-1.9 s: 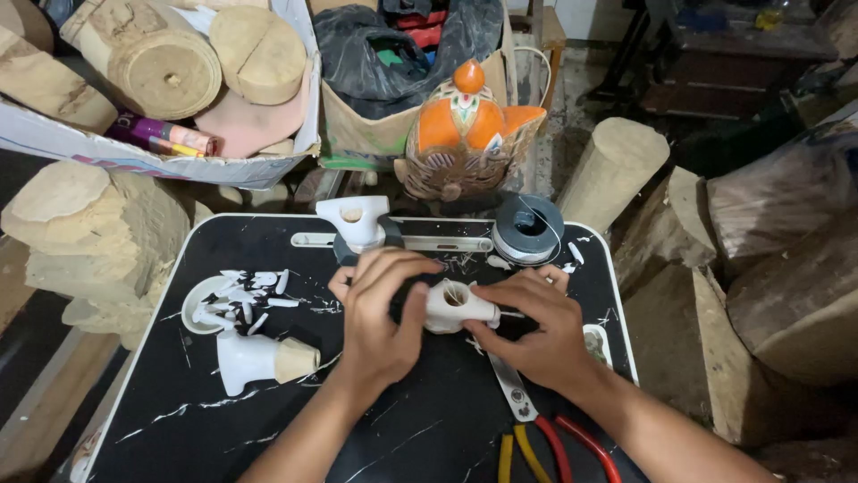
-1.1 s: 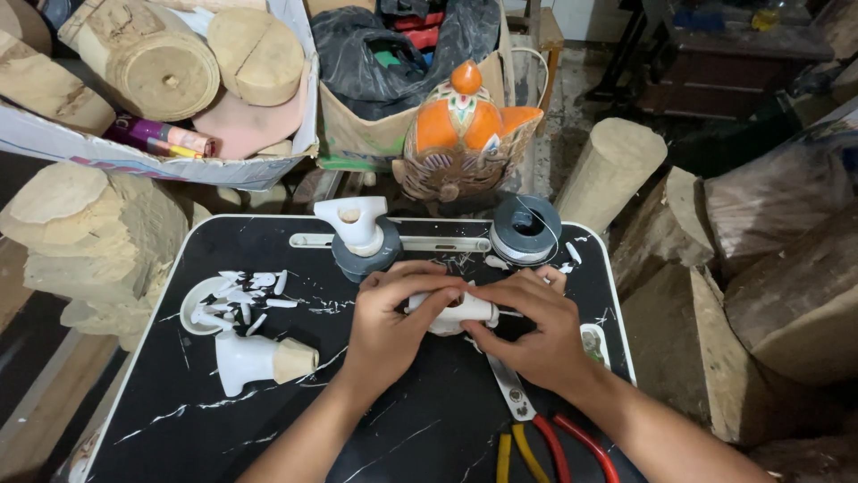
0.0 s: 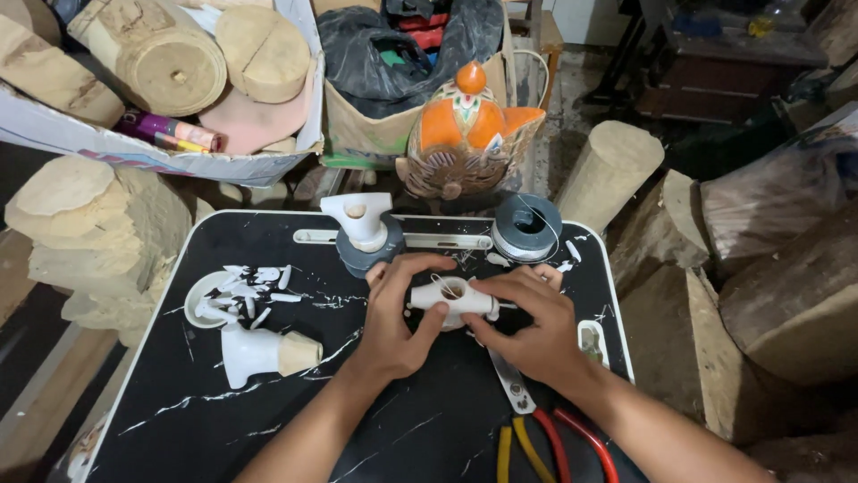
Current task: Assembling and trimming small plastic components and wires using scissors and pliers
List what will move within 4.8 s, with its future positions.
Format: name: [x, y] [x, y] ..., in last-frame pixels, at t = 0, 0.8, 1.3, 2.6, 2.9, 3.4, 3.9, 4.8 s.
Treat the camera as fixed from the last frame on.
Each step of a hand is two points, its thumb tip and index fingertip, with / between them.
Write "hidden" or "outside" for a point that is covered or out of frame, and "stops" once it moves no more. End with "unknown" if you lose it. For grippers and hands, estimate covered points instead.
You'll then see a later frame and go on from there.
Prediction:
left hand: [448, 301]/[448, 261] [448, 311]/[430, 274] [454, 303]/[434, 270] [461, 297]/[462, 295] [461, 297]/[463, 295] [458, 298]/[457, 294] [450, 283]/[459, 282] [449, 281]/[455, 283]
right hand: [464, 311]/[469, 286] [446, 280]/[443, 277] [444, 280]/[439, 274] [459, 268]/[451, 262] [456, 267]/[451, 261] [462, 279]/[456, 266] [459, 286]/[456, 276] [462, 270]/[450, 261]

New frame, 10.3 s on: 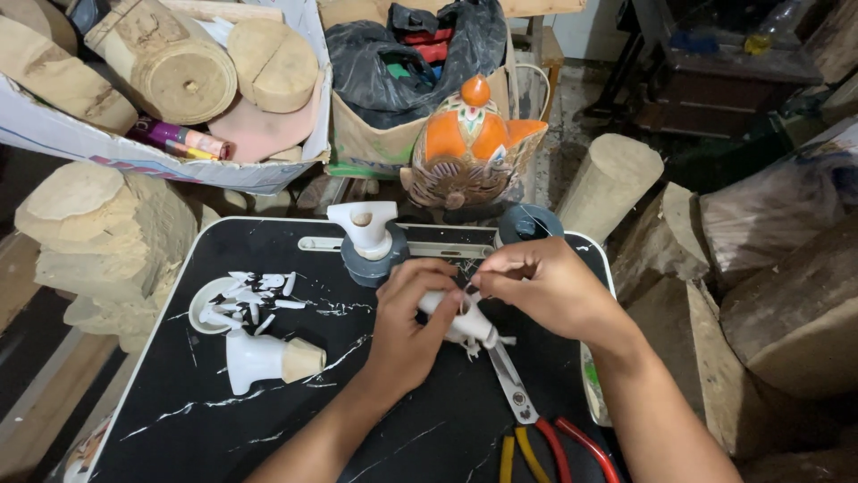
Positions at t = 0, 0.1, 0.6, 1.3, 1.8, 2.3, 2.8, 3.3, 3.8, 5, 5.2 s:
white hollow puppet torso piece with wooden base: [460, 317] [461, 318] [460, 316] [455, 315] [453, 313] [456, 316] [456, 316] [455, 315] [454, 312] [447, 298] [447, 296]
short white string: [468, 288] [470, 288] [467, 287] [456, 294] [456, 298] [458, 293] [461, 291] [462, 284] [458, 281] [440, 266] [438, 266]
left hand: [455, 291]/[455, 294] [462, 292]/[459, 296] [454, 307]/[459, 309] [455, 295]/[456, 299] [451, 297]/[449, 292] [448, 295]/[449, 293] [461, 296]/[464, 298] [461, 293]/[464, 294] [460, 294]/[457, 297] [443, 276]/[443, 281] [443, 274]/[443, 280]
right hand: [477, 280]/[471, 281] [479, 280]/[473, 282] [475, 285]/[472, 284] [463, 309]/[460, 302] [467, 305]/[464, 298] [472, 285]/[464, 278] [464, 282]/[457, 280] [480, 301]/[472, 289] [500, 331]/[499, 333] [477, 307]/[484, 303] [477, 303]/[483, 299]

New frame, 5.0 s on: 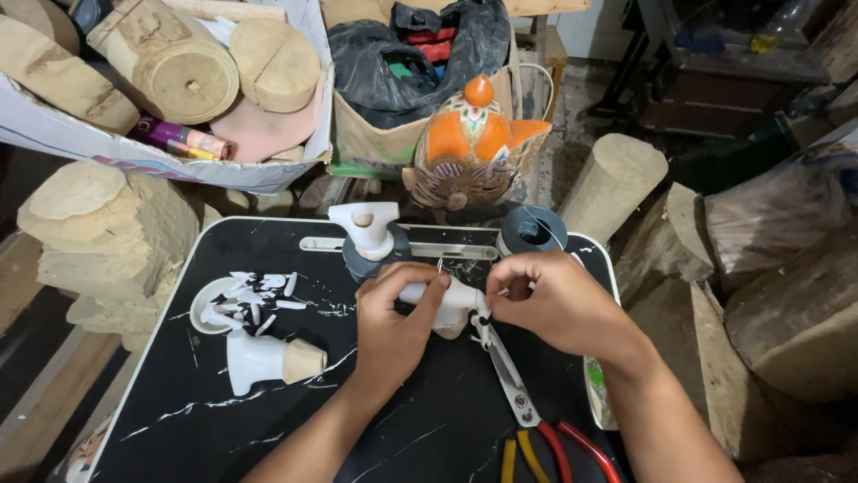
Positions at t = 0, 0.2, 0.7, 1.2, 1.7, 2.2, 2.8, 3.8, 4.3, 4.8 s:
white hollow puppet torso piece with wooden base: [448, 299] [448, 298] [447, 296] [449, 297] [447, 296] [447, 297] [446, 298] [460, 309] [461, 310] [458, 318]
left hand: [444, 277]/[444, 283] [444, 276]/[444, 281] [443, 274]/[443, 275] [446, 275]/[446, 277] [444, 276]/[443, 276] [443, 278]/[439, 277] [441, 278]/[435, 276] [469, 293]/[455, 288] [466, 289]/[464, 287] [455, 287]/[463, 291]
right hand: [478, 309]/[486, 304] [478, 305]/[484, 301] [488, 291]/[478, 284] [491, 262]/[488, 248] [458, 312]/[459, 278] [457, 311]/[458, 278] [458, 313]/[457, 279] [462, 283]/[462, 269] [464, 284]/[461, 274] [459, 305]/[459, 297]

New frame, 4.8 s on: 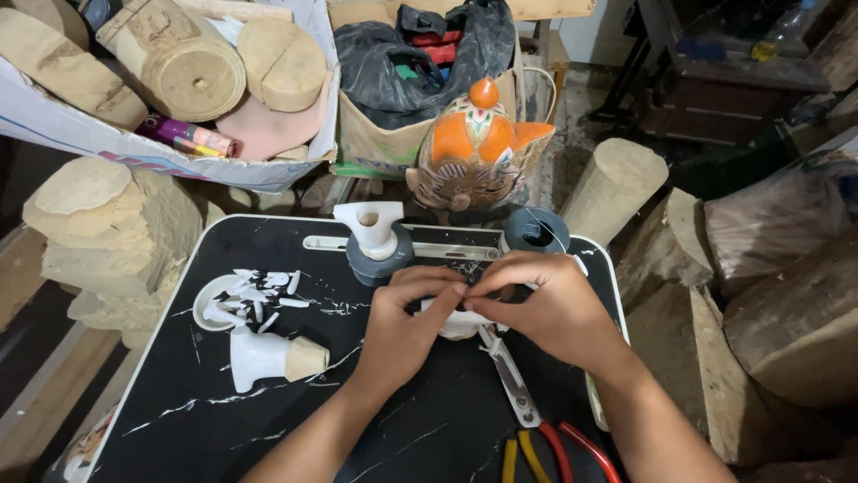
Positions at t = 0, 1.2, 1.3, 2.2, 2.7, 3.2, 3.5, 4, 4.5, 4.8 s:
short white string: hidden [466, 298] [468, 297] [468, 296] [470, 294] [469, 291] [466, 293] [472, 285] [470, 283] [467, 278]
right hand: [463, 305]/[464, 297] [477, 300]/[470, 289] [476, 301]/[470, 292] [472, 297]/[471, 293] [474, 294]/[471, 287] [472, 287]/[466, 281] [472, 294]/[463, 286] [476, 269]/[469, 268] [473, 271]/[468, 270] [472, 288]/[470, 282]

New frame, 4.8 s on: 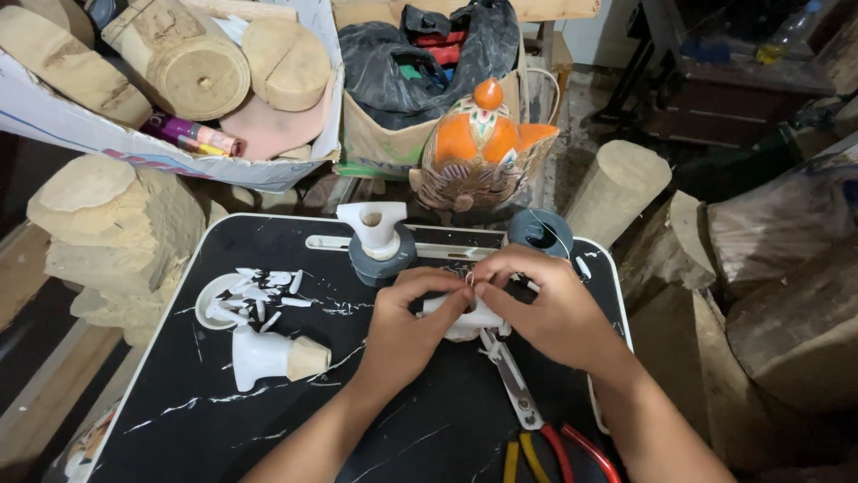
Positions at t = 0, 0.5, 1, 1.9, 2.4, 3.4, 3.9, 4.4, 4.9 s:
short white string: [469, 279] hidden hidden hidden hidden [470, 295] stops
left hand: [472, 296]/[467, 286] [473, 294]/[471, 288] [476, 295]/[473, 290] [473, 299]/[474, 292] [477, 300]/[472, 294] [461, 299]/[470, 304] [462, 295]/[466, 300] [471, 293]/[469, 296] [463, 295]/[463, 294]
right hand: [475, 289]/[472, 283] [472, 286]/[456, 280] [467, 289]/[462, 281] [467, 290]/[471, 280] [472, 287]/[461, 277] [473, 301]/[470, 289] [470, 315]/[472, 314] [476, 316]/[473, 312] [486, 306]/[480, 300]

